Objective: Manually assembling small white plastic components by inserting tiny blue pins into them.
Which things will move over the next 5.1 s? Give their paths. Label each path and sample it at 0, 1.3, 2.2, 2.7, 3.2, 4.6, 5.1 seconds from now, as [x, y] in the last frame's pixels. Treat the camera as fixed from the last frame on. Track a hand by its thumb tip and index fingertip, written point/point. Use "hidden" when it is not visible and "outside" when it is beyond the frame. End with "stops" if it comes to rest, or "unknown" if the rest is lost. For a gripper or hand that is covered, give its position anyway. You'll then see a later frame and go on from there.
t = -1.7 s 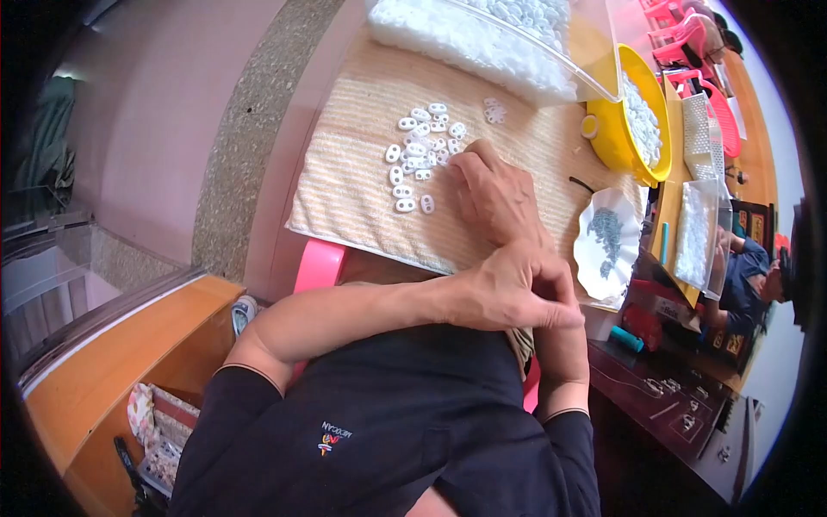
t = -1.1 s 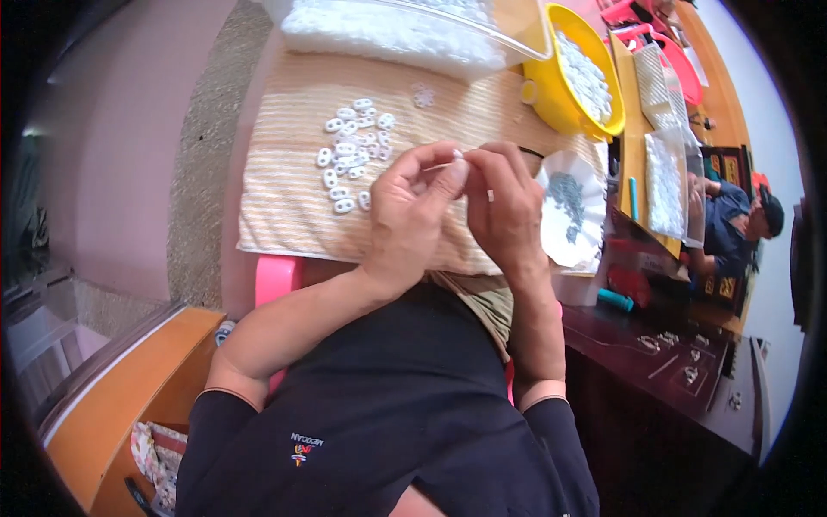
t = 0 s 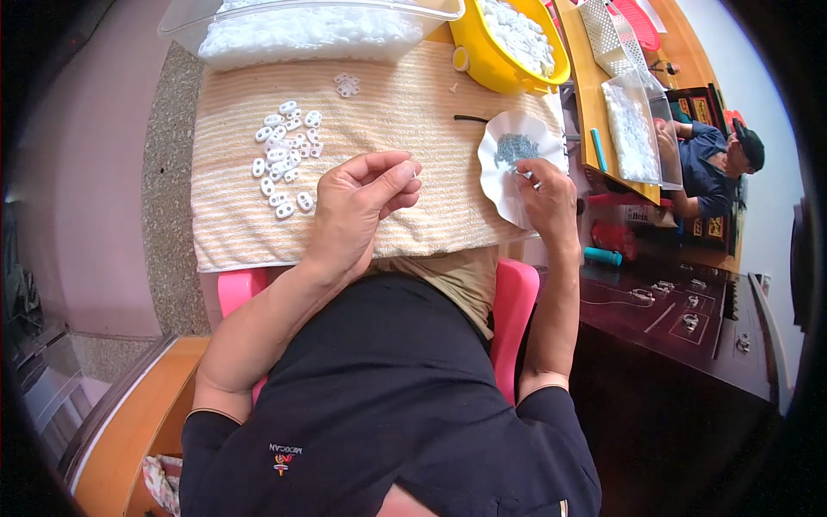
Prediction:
small white plastic insert: [415, 174] [415, 176] [416, 179] [417, 179] [418, 180] [429, 185] [426, 181]
left hand: [405, 168]/[408, 158] [405, 169]/[411, 163] [406, 172]/[410, 162] [410, 170]/[414, 166] [410, 172]/[414, 167] [430, 188]/[424, 180] [425, 181]/[422, 177]
right hand: [525, 177]/[523, 167] [521, 172]/[520, 166] [515, 176]/[515, 171] [520, 180]/[518, 170] [523, 180]/[518, 171] [445, 188]/[436, 186] [442, 182]/[434, 184]

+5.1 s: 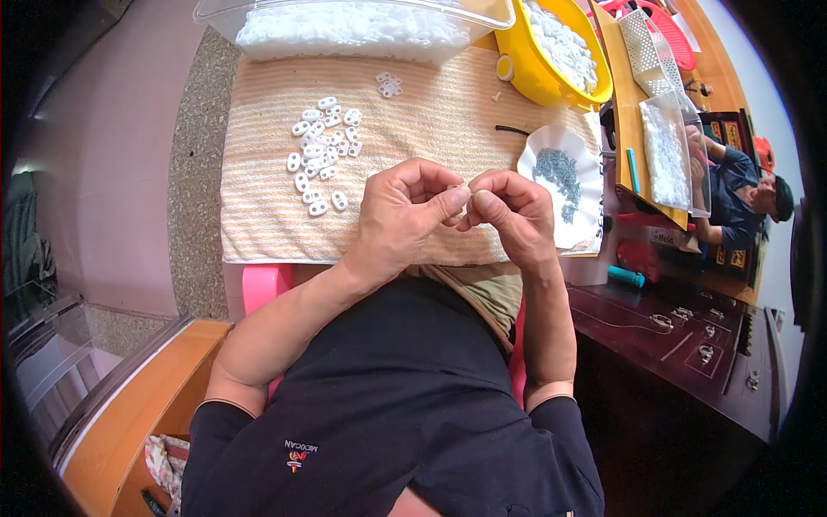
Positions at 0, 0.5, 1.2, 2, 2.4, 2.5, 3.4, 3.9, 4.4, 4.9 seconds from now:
small white plastic insert: [465, 191] [453, 178] [448, 171] [443, 172] [444, 174] [444, 174] [446, 179] [451, 180] [454, 177] [488, 204]
left hand: [465, 192]/[462, 187] [451, 178]/[445, 172] [445, 173]/[441, 168] [437, 177]/[442, 166] [439, 176]/[443, 167] [439, 175]/[443, 168] [442, 181]/[446, 171] [447, 184]/[452, 174] [450, 181]/[454, 171] [483, 211]/[494, 197]
right hand: [481, 194]/[472, 195] [477, 151]/[478, 144] [455, 184]/[455, 173] [462, 174]/[455, 171] [459, 175]/[454, 171] [459, 175]/[454, 171] [458, 180]/[453, 179] [463, 182]/[455, 182] [476, 181]/[467, 171] [471, 192]/[466, 173]

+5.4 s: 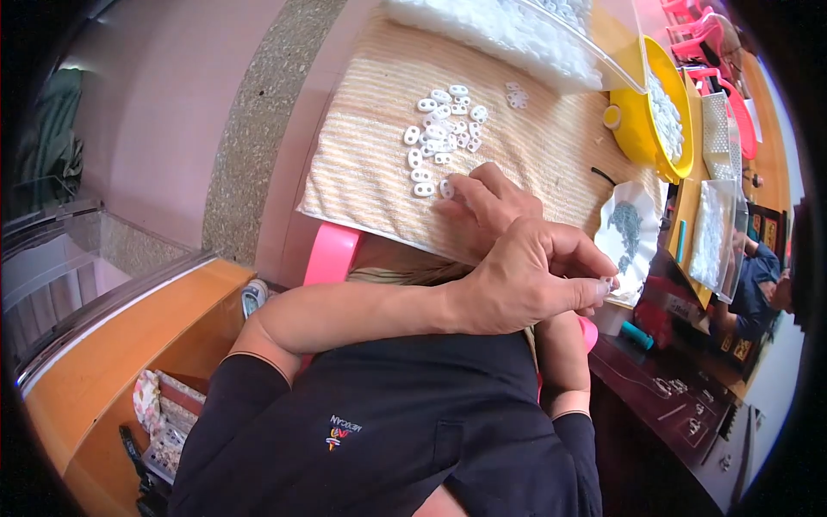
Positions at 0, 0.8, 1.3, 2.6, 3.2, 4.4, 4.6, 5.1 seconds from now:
small white plastic insert: [609, 283] [603, 266] [559, 197] hidden [544, 201] [544, 205] [547, 206] [555, 208]
white oval two-hole plastic shell: [446, 189] [497, 197] [565, 198] [559, 204] [557, 203] [552, 207] [552, 208] [563, 210]
left hand: [602, 293]/[611, 277] [596, 274]/[604, 260] [556, 200]/[562, 189] unknown
right hand: [455, 212]/[455, 189] [514, 212]/[510, 191] [565, 207]/[564, 182] [556, 213]/[557, 189] [555, 213]/[557, 190] [550, 217]/[551, 193] [550, 217]/[551, 193] [561, 221]/[561, 196]

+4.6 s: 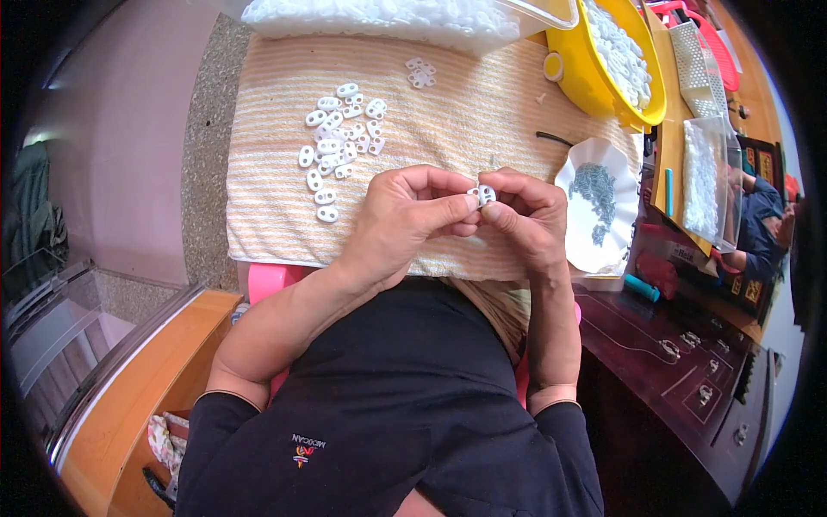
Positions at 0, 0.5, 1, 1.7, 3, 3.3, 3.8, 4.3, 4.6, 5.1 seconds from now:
small white plastic insert: [475, 197] [483, 198] [488, 209] [492, 213] hidden hidden hidden hidden hidden hidden
white oval two-hole plastic shell: [486, 195] [495, 198] [497, 209] [497, 214] hidden hidden hidden hidden hidden hidden
small white plastic insert: [375, 146] [375, 146] [375, 146] [375, 146] [375, 146] [375, 146] [378, 143] [491, 184] [503, 221] [473, 179]
right hand: [486, 207]/[482, 177] [496, 211]/[490, 181] [498, 229]/[493, 190] [495, 232]/[492, 201] [451, 193]/[444, 171] [416, 177]/[410, 159] [392, 153]/[395, 143] [504, 180]/[497, 174] [509, 220]/[501, 210] [538, 170]/[538, 158]

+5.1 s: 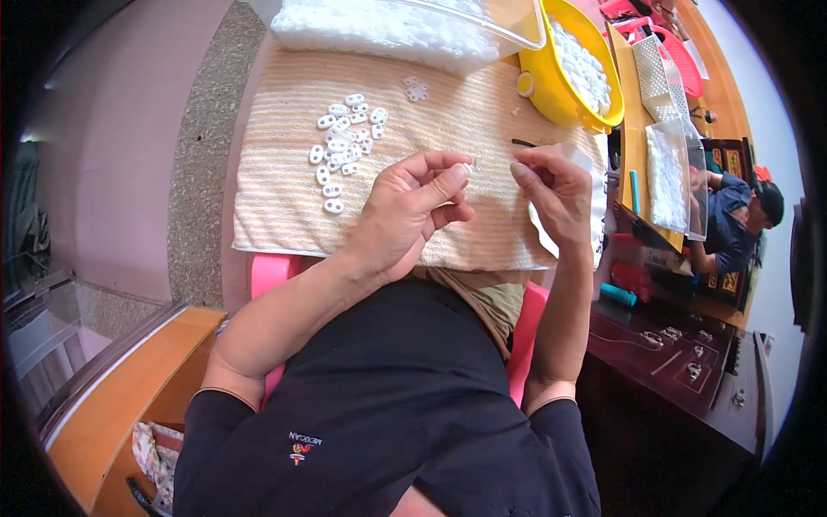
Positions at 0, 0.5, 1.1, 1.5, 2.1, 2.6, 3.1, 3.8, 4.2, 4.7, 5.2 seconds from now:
right hand: [517, 169]/[516, 159] [481, 164]/[481, 157] [495, 167]/[493, 162] [490, 174]/[486, 167] [480, 182]/[476, 176] [475, 185]/[471, 181] stops

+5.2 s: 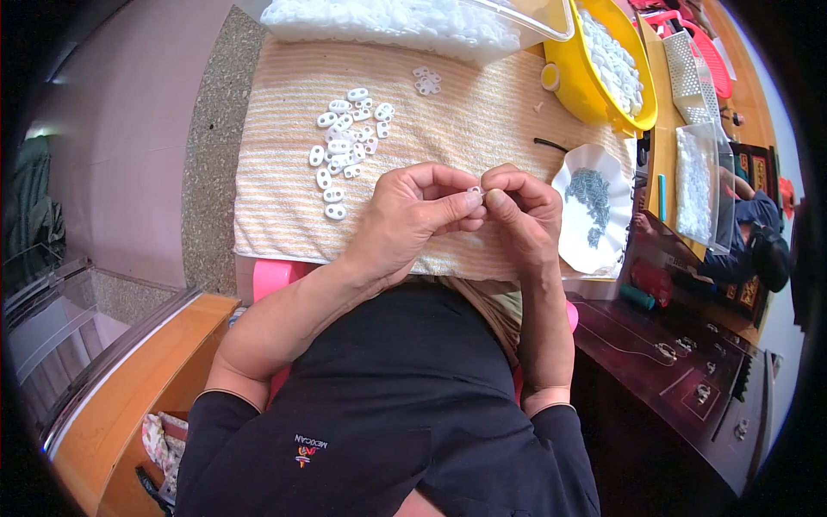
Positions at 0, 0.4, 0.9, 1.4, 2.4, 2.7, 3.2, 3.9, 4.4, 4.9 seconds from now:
small white plastic insert: [473, 191] [473, 190] [474, 193] [476, 191] [483, 186] [494, 197] [496, 203] [477, 182] [465, 176] [464, 183]
white oval two-hole plastic shell: [384, 111] [384, 111] [384, 111] [384, 111] [384, 111] [384, 111] [384, 113] [473, 150] [487, 168] [487, 176]
right hand: [492, 194]/[488, 189] [488, 196]/[484, 189] [486, 194]/[483, 192] [487, 194]/[480, 191] [534, 171]/[507, 171] [469, 142]/[464, 135] [404, 118]/[397, 101] [473, 157]/[466, 138] [482, 183]/[480, 154] [484, 191]/[483, 159]

